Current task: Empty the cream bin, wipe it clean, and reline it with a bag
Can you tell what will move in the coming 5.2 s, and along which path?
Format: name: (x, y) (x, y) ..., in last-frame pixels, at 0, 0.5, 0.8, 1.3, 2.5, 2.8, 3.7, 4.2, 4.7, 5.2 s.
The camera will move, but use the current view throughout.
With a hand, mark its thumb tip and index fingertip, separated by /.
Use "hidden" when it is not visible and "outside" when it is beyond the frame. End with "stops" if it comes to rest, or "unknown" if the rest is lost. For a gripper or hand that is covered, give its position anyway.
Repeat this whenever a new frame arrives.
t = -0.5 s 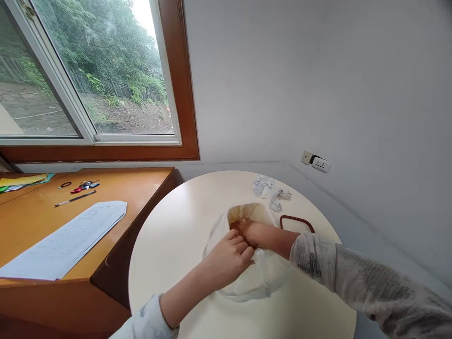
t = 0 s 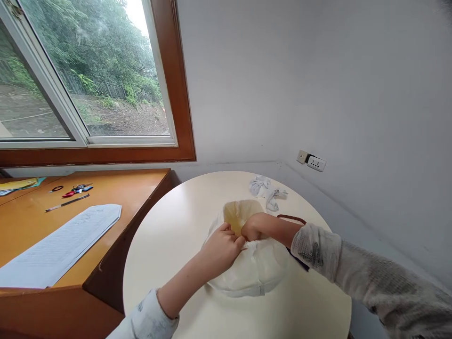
cream bin: (244, 237) (244, 230) (245, 227) (234, 224) stops
white plastic bag: (247, 261) (247, 250) (251, 249) (243, 244) (234, 243) stops
brown bin rim ring: (292, 223) (292, 223) (292, 223) (292, 223) (300, 227) (307, 222) (236, 181) (234, 179) (234, 180) (235, 185)
left hand: (245, 245)/(239, 249) (246, 236)/(243, 230) (248, 227)/(247, 225) (233, 232)/(240, 215) (219, 265)/(225, 268) (210, 263)/(216, 263) (217, 185)/(209, 171) (219, 186)/(216, 179) (222, 189)/(218, 181) (223, 191)/(221, 186)
right hand: (233, 231)/(233, 227) (250, 196)/(240, 197) (257, 202)/(251, 191) (264, 209)/(259, 197) (296, 244)/(292, 241) (300, 243)/(298, 237) (257, 202)/(247, 211) (257, 197)/(249, 200) (257, 197)/(244, 188) (256, 201)/(244, 191)

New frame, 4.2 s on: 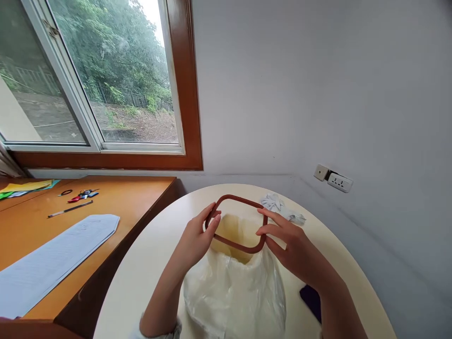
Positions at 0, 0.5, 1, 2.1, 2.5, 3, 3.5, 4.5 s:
brown bin rim ring: (237, 223) (238, 223) (237, 229) (237, 239) stops
left hand: (220, 215)/(218, 203) (223, 219)/(220, 205) (224, 222)/(223, 212) (227, 237)/(229, 221) (232, 251)/(230, 222) (231, 252)/(231, 228) (232, 252)/(230, 229) (230, 254)/(227, 228)
right hand: (269, 237)/(257, 239) (268, 235)/(251, 220) (267, 241)/(251, 224) (269, 250)/(253, 225) (260, 254)/(254, 223) (257, 254)/(253, 224) (254, 259)/(255, 221) unknown

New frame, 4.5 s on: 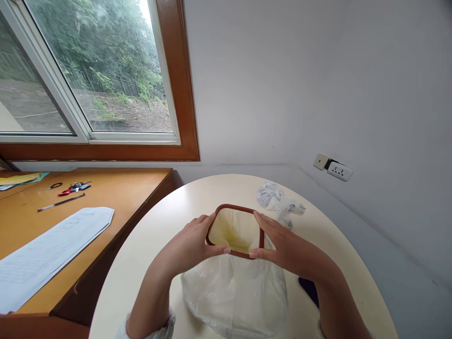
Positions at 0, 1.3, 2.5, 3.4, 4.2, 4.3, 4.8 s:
cream bin: (235, 250) (231, 238) (261, 249) (323, 249) (320, 251) stops
white plastic bag: (235, 285) (223, 271) (258, 294) (321, 290) (313, 275) stops
brown bin rim ring: (235, 231) (231, 222) (264, 232) (329, 229) stops
left hand: (229, 247)/(225, 219) (218, 244)/(216, 251) (262, 266)/(256, 261) (346, 261)/(324, 257) outside/(228, 283) outside/(224, 291) outside/(219, 295)

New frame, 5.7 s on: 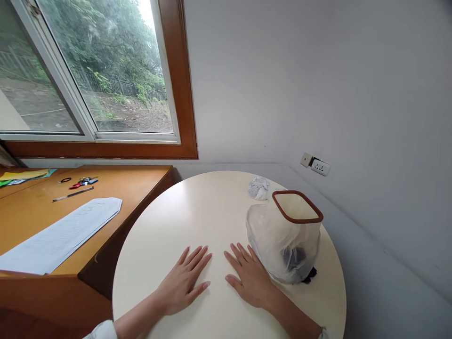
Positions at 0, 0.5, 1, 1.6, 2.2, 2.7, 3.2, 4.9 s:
cream bin: (292, 226) (292, 226) (292, 226) (292, 226) (292, 226) (292, 226) (292, 226) (235, 224)
white plastic bag: (284, 242) (284, 242) (284, 242) (284, 242) (284, 242) (284, 242) (284, 242) (230, 255)
brown bin rim ring: (297, 206) (297, 206) (297, 206) (297, 206) (297, 206) (297, 206) (297, 206) (234, 210)

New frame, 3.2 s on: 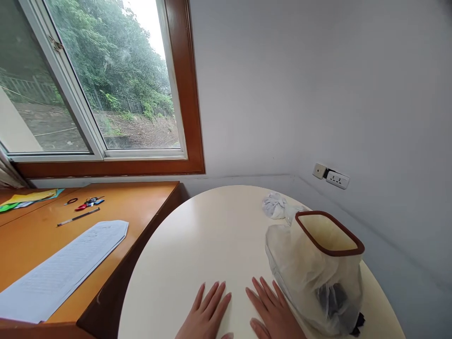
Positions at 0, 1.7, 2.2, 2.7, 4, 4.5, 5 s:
cream bin: (323, 254) (257, 254) (256, 248) (254, 238) (252, 246) (254, 241) (256, 241)
white plastic bag: (315, 276) (257, 298) (258, 297) (259, 295) (254, 288) (254, 285) (255, 284)
brown bin rim ring: (329, 233) (259, 240) (253, 226) (248, 212) (194, 232) (198, 261) (200, 261)
right hand: (254, 318)/(245, 291) (256, 262)/(256, 272) (249, 235)/(252, 245) (247, 242)/(244, 245) (244, 250)/(234, 236) (242, 255)/(236, 233) (243, 255)/(236, 232)

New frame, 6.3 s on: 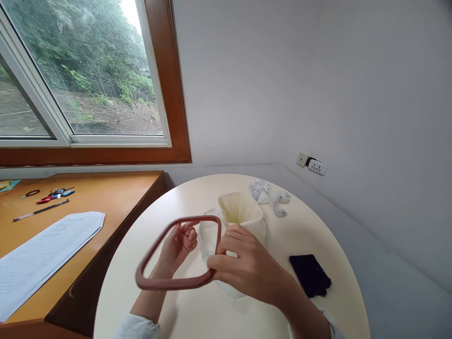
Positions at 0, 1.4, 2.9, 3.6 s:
white plastic bag: (234, 240) (236, 247) (239, 209) (242, 210)
brown bin rim ring: (179, 252) (301, 237) stops
left hand: (186, 221)/(198, 225) (210, 237)/(206, 224) (194, 219)/(179, 191) (154, 193)/(146, 209)
right hand: (214, 262)/(215, 271) (271, 228)/(273, 235) (291, 187)/(289, 187) (322, 187)/(320, 180)

